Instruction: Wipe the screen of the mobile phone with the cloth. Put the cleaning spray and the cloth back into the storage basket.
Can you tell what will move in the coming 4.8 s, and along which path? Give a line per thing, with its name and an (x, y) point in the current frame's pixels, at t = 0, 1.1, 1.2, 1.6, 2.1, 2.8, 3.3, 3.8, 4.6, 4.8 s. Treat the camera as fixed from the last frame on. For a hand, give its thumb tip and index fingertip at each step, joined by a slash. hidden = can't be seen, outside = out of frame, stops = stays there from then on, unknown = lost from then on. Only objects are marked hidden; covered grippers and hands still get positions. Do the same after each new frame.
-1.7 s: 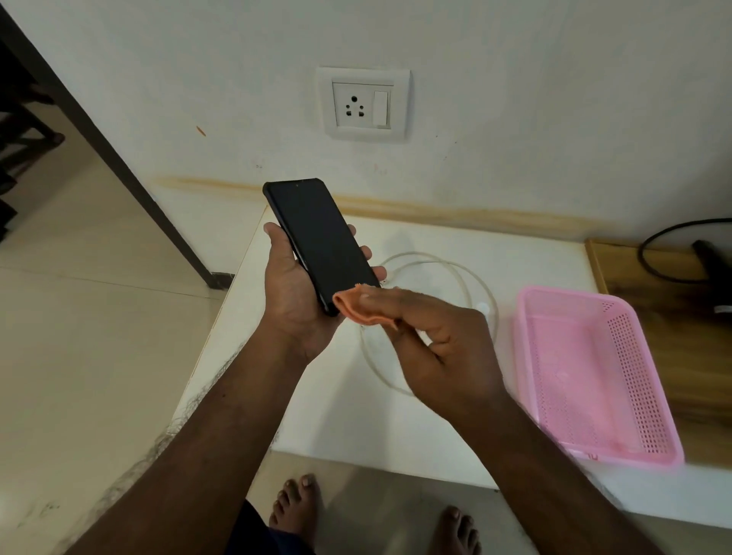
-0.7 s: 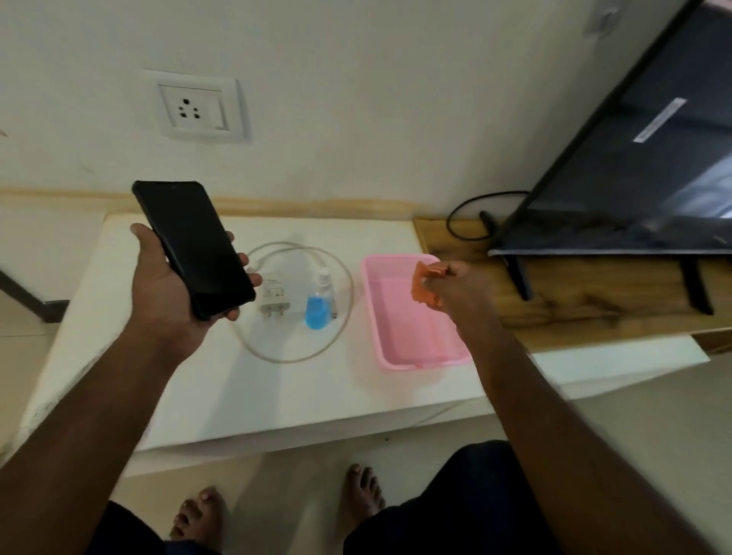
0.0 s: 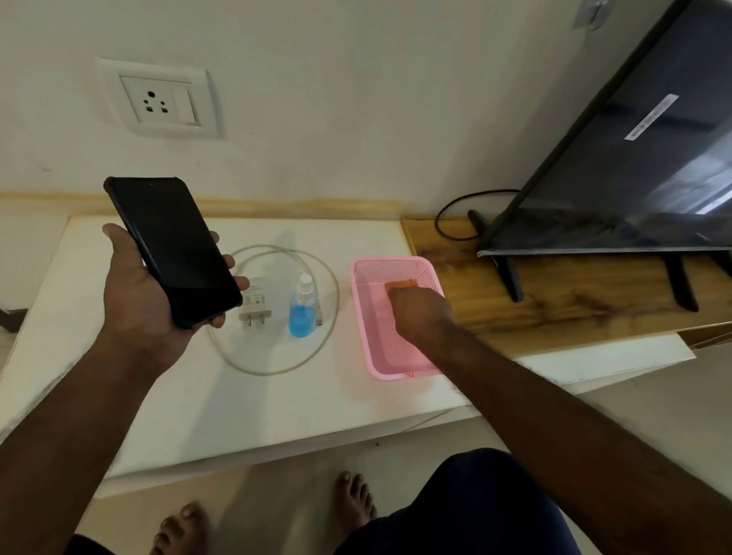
black smartphone: (173, 249) (132, 241) (105, 237) (6, 216) (52, 268) (122, 319) (157, 327) (165, 330) (160, 316) (160, 316)
left hand: (119, 227)/(221, 232) (125, 220)/(226, 232) (125, 218)/(229, 232) (128, 213)/(235, 226) (118, 237)/(202, 258) (106, 278)/(166, 308) (122, 277)/(139, 316) (149, 288)/(139, 330) (243, 333)/(228, 309) (233, 328)/(227, 313)
right hand: (404, 309)/(396, 297) (397, 307)/(398, 313) (399, 292)/(400, 302) (348, 255)/(355, 251) (287, 310)/(339, 274) (280, 324)/(321, 283) (284, 317)/(306, 294) (286, 317)/(306, 294) (280, 312)/(304, 288) (279, 312)/(301, 287)

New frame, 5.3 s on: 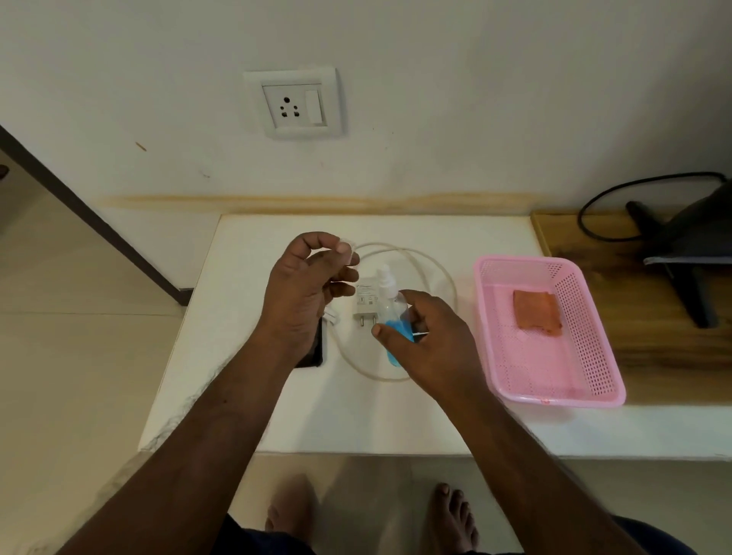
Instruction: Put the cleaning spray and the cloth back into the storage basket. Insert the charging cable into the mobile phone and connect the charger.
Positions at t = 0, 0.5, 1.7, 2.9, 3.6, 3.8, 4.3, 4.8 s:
black smartphone: (313, 349) (313, 349) (313, 349) (313, 349) (313, 349) (313, 349) (267, 296) (257, 298)
spray bottle with blue liquid: (395, 320) (376, 319) (390, 320) (512, 271) (485, 269) stops
clear bottle cap: (347, 253) (348, 256) (377, 272) (531, 245) stops
left hand: (346, 247)/(343, 241) (346, 249)/(344, 245) (375, 275)/(375, 259) (399, 324)/(387, 291) (337, 307)/(290, 284) (336, 320)/(278, 290) (330, 323)/(270, 282) (319, 321)/(263, 297)
right hand: (375, 327)/(398, 293) (358, 326)/(382, 295) (365, 326)/(393, 307) (498, 265)/(524, 259) (415, 281)/(431, 268) (382, 309)/(400, 291) (417, 315)/(425, 298) (420, 290)/(428, 272)

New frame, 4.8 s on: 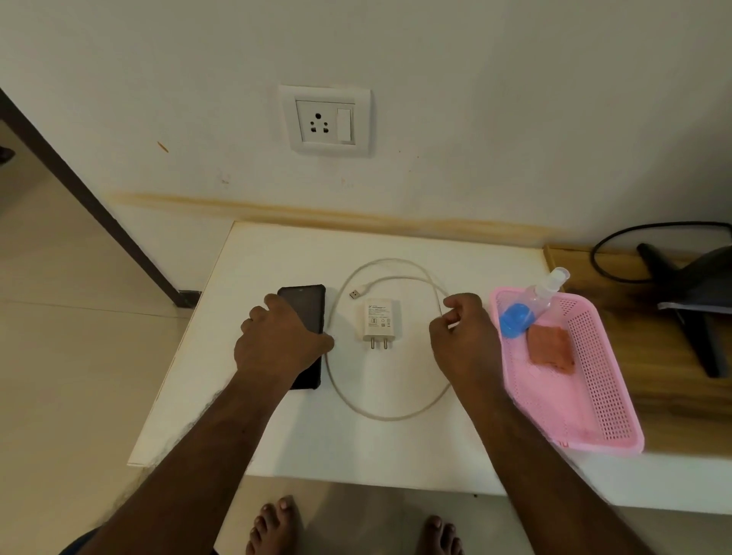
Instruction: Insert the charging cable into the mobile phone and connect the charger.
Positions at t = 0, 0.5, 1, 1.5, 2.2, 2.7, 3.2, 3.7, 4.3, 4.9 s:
black smartphone: (304, 326) (253, 254) (195, 222) (172, 243) (205, 246) (237, 266) (193, 264) (197, 270) (193, 281) (199, 289)
white charging cable: (389, 419) (385, 429) (252, 482) (252, 430) (301, 422) (319, 421) (336, 411) (329, 396) (361, 463) (322, 499)
left hand: (331, 340)/(274, 310) (290, 263)/(230, 256) (241, 187)/(238, 211) (224, 193)/(236, 228) (263, 211)/(248, 227) (280, 235)/(271, 246) (222, 220)/(226, 245) (218, 228)/(215, 253) (213, 237)/(203, 256) (223, 247)/(208, 266)
right hand: (438, 316)/(447, 299) (472, 253)/(479, 232) (362, 224)/(349, 210) (265, 274)/(260, 257) (294, 287)/(302, 286) (310, 298)/(316, 301) (332, 366)/(352, 358) (336, 390)/(339, 397) (309, 392)/(338, 360) (332, 482)/(306, 481)

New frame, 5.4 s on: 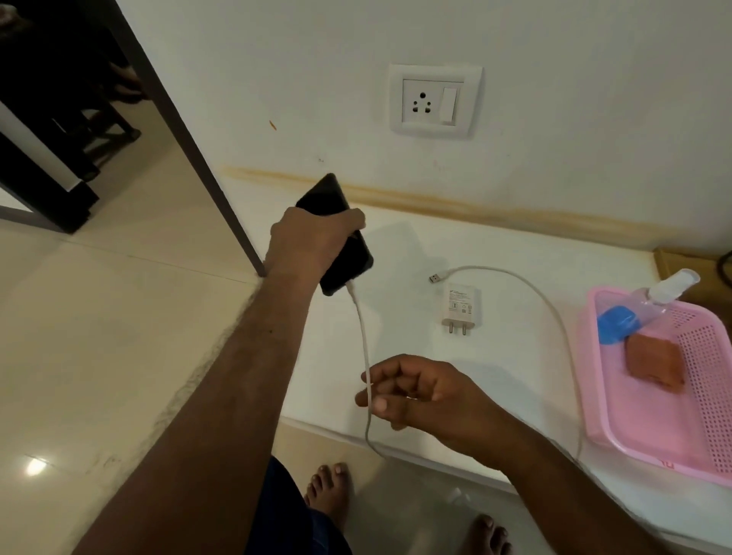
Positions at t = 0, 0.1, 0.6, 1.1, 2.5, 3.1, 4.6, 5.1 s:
black smartphone: (336, 237) (343, 241) (332, 277) (394, 289) (396, 279) stops
white charging cable: (383, 455) (389, 455) (411, 467) (473, 488) (568, 452) (564, 425) (557, 449) (558, 460)
white charger adapter: (459, 308) (459, 308) (459, 308) (459, 308) (470, 302) (436, 257) (482, 252) (480, 265)
left hand: (365, 215)/(331, 225) (374, 217)/(345, 229) (375, 245)/(358, 259) (415, 291)/(376, 278) (491, 315)/(460, 287) (449, 276)/(421, 228) (466, 273)/(481, 214) (448, 280)/(486, 231)
right hand: (371, 405)/(364, 380) (369, 400)/(360, 387) (363, 409)/(348, 396) (438, 346)/(448, 342) (464, 271)/(461, 260) (519, 233)/(517, 229) (529, 265)/(528, 259) (519, 274)/(522, 279)

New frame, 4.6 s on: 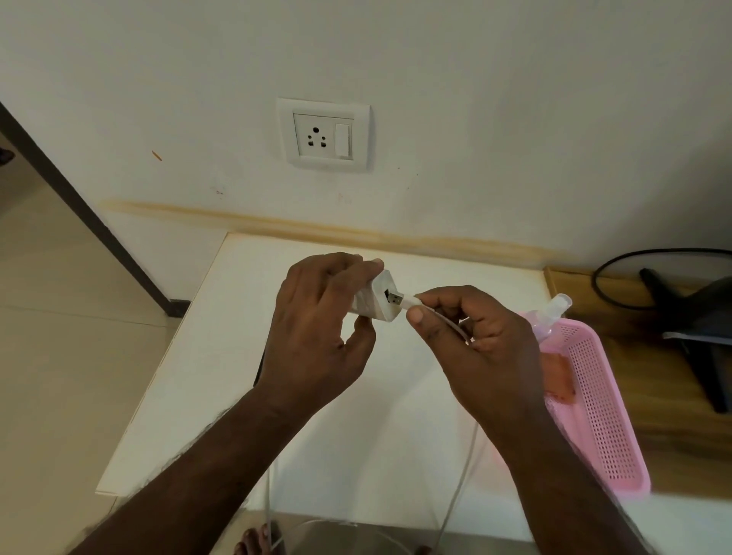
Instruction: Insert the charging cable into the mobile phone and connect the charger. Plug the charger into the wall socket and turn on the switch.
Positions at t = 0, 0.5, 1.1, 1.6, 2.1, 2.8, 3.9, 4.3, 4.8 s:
white charging cable: (448, 515) (454, 521) (456, 528) (457, 520) (450, 454) (322, 374) (315, 362) (308, 372) outside
white charger adapter: (375, 295) (379, 306) (386, 317) (378, 323) (386, 298) (317, 167) (311, 160) stops
left hand: (362, 317)/(367, 257) (349, 322)/(379, 272) (352, 336)/(387, 286) (342, 330)/(389, 298) (320, 301)/(309, 246) (300, 334)/(263, 299) (241, 360)/(244, 310) (240, 360)/(243, 310) (252, 344)/(244, 309)
right hand: (415, 310)/(415, 303) (411, 316)/(414, 321) (407, 321)/(413, 326) (382, 337)/(398, 326) (400, 303)/(400, 304) (312, 178)/(318, 182) (304, 167)/(309, 178) (301, 156)/(309, 170) (345, 170)/(343, 178)

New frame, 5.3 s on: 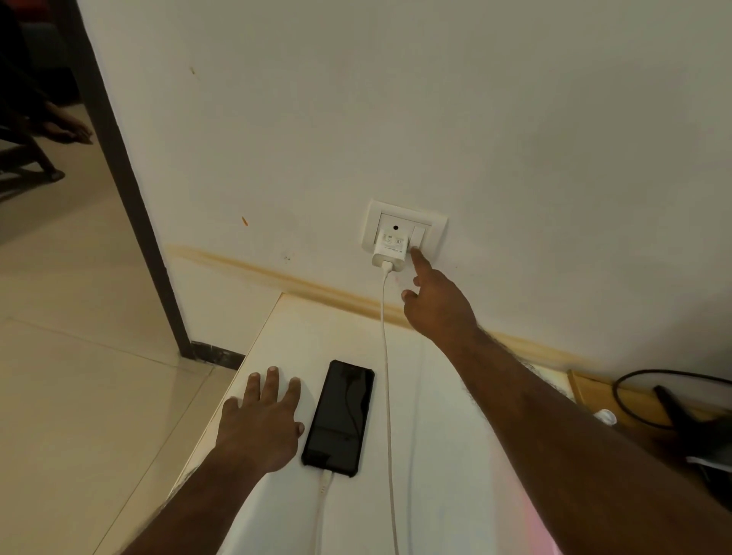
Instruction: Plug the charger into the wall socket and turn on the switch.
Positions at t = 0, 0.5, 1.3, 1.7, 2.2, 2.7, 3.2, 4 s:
pink plastic basket: (615, 445) (615, 445) (615, 445) (615, 445) (617, 529) (605, 496) (575, 419) (588, 418)
left hand: (300, 419)/(294, 373) (301, 421)/(295, 374) (337, 381)/(318, 355) (528, 521)/(499, 479) (569, 537)/(526, 517) (551, 521)/(545, 511) (532, 433)/(522, 432) (549, 416)/(516, 401)
right hand: (406, 287)/(416, 244) (410, 297)/(420, 249) (531, 452)/(527, 435) (667, 539)/(662, 526) outside outside/(655, 544) (620, 465)/(623, 458) (632, 454)/(641, 450)

